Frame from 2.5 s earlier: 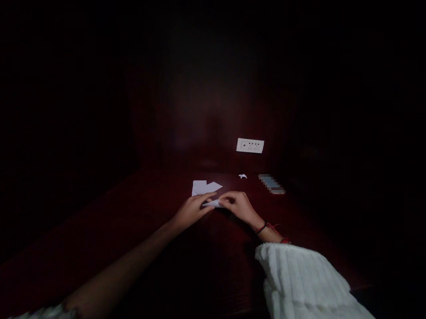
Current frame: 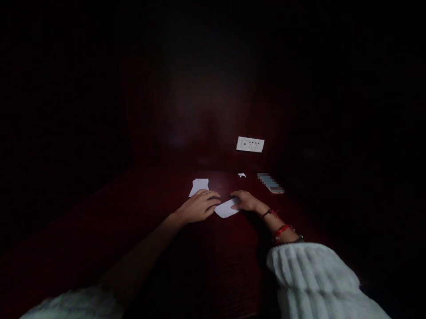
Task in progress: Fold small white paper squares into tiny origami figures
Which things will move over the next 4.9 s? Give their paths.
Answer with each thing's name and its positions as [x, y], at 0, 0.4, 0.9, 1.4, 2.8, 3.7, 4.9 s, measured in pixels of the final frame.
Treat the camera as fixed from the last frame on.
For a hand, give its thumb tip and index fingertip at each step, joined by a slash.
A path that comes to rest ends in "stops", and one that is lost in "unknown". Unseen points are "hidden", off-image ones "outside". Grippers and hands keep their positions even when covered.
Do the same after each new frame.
white paper sheet: [226, 208] [229, 211] [230, 210] [228, 215] stops
left hand: [216, 206]/[223, 203] [218, 220]/[225, 221] [218, 218]/[226, 211] [212, 220]/[221, 212] [211, 217]/[219, 210] stops
right hand: [233, 209]/[229, 196] [233, 210]/[235, 200] [232, 205]/[231, 198] [230, 207]/[223, 206] [233, 211]/[224, 213] [236, 209]/[223, 213] [239, 203]/[237, 205]

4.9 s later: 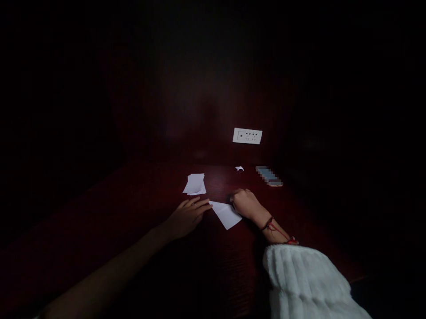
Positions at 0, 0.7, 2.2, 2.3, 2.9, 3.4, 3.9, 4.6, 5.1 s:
white paper sheet: [226, 214] [225, 216] [223, 206] [225, 209] [228, 217] [224, 206] [214, 212] [215, 209] [215, 208]
left hand: [202, 215]/[213, 207] [203, 212]/[211, 201] [204, 199]/[207, 202] [206, 201]/[210, 202] [208, 202]/[211, 203] [203, 197]/[206, 196] [207, 202]/[207, 205] [207, 210]/[211, 205] [209, 213]/[213, 208]
right hand: [235, 201]/[232, 203] [223, 205]/[223, 204] [235, 194]/[233, 194] [229, 197]/[226, 192] [222, 202]/[220, 202] [229, 193]/[228, 195] [223, 204]/[221, 200] [223, 209]/[225, 201] [225, 206]/[228, 197]

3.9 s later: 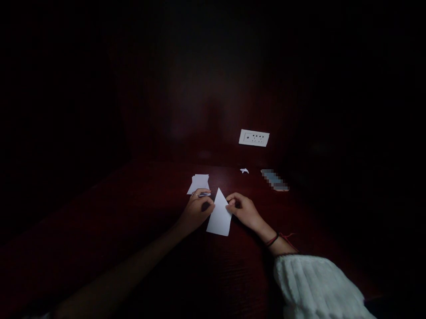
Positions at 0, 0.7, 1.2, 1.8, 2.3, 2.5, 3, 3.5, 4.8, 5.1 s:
left hand: [213, 204]/[213, 207] [213, 212]/[217, 208] [215, 216]/[219, 210] [213, 219]/[219, 215] [209, 220]/[213, 217] [209, 220]/[213, 217] [207, 221]/[214, 217] [208, 221]/[218, 214] [208, 224]/[219, 214] [208, 225]/[225, 214]
right hand: [229, 207]/[227, 203] [228, 212]/[231, 203] [231, 208]/[233, 200] [232, 208]/[229, 201] [229, 217]/[219, 215] [231, 217]/[219, 215] [231, 218]/[219, 216] [229, 220]/[220, 217] [237, 215]/[234, 214] [237, 214]/[233, 214]

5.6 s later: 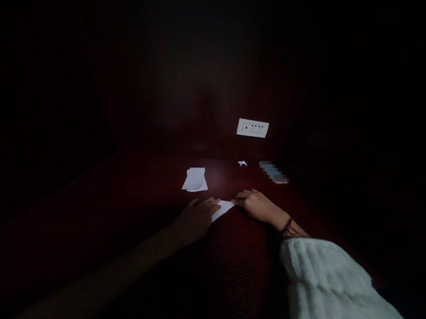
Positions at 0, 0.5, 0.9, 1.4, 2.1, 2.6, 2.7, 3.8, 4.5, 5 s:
white paper sheet: [223, 208] [219, 210] [220, 209] [221, 208] [222, 214] [218, 214] [219, 215] [223, 216] [224, 200] [226, 212]
left hand: [208, 217]/[223, 209] [208, 217]/[221, 205] [208, 216]/[221, 205] [208, 216]/[219, 205] [215, 217]/[223, 208] [215, 202]/[217, 204] [217, 203]/[219, 204] [217, 202]/[219, 204] [214, 201]/[216, 203] [214, 213]/[219, 218]
right hand: [239, 205]/[230, 203] [238, 210]/[224, 209] [237, 208]/[224, 205] [237, 206]/[233, 205] [231, 207]/[228, 202] [229, 203]/[227, 202] [228, 204]/[225, 203] [230, 202]/[227, 202] [236, 194]/[233, 197] [238, 202]/[229, 200]

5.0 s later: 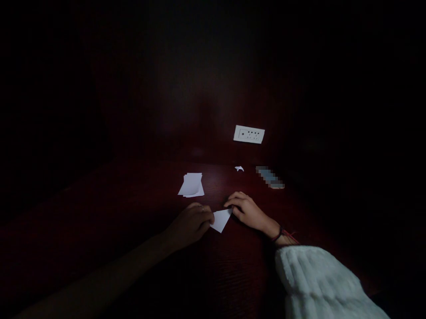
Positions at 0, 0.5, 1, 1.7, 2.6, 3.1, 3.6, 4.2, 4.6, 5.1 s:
white paper sheet: [221, 220] [220, 220] [217, 205] [219, 212] [217, 219] [219, 220] [231, 221] stops
left hand: [209, 221]/[214, 226] [212, 221]/[218, 211] [210, 211]/[209, 198] [209, 217]/[219, 216] [211, 220]/[218, 206] [212, 222]/[217, 213] [217, 229]/[225, 224] stops
right hand: [234, 209]/[224, 207] [229, 214]/[228, 212] [232, 200]/[228, 200] [228, 218]/[223, 213] [232, 210]/[225, 210] [229, 213]/[228, 204] [235, 206]/[232, 201] [230, 212]/[223, 210] [228, 216]/[221, 214] [232, 217]/[223, 219]

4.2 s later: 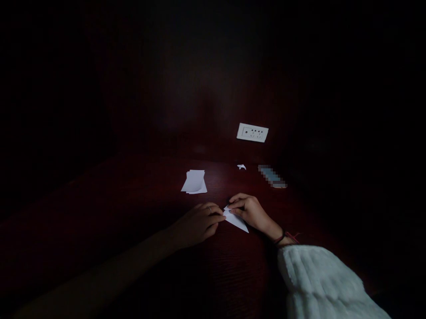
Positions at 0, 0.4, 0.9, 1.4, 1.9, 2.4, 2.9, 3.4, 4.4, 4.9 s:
left hand: [218, 225]/[229, 221] [217, 224]/[230, 221] [218, 225]/[230, 220] [217, 224]/[230, 218] [217, 223]/[231, 217] [217, 225]/[232, 215] [218, 224]/[232, 215] [218, 224]/[230, 216] [222, 225]/[230, 218] [219, 206]/[223, 202]
right hand: [233, 210]/[226, 208] [231, 213]/[224, 212] [235, 215]/[226, 216] [235, 215]/[227, 217] [238, 213]/[231, 217] [240, 212]/[231, 214] [239, 212]/[234, 215] [240, 213]/[229, 210] [239, 208]/[234, 206] [233, 206]/[232, 207]

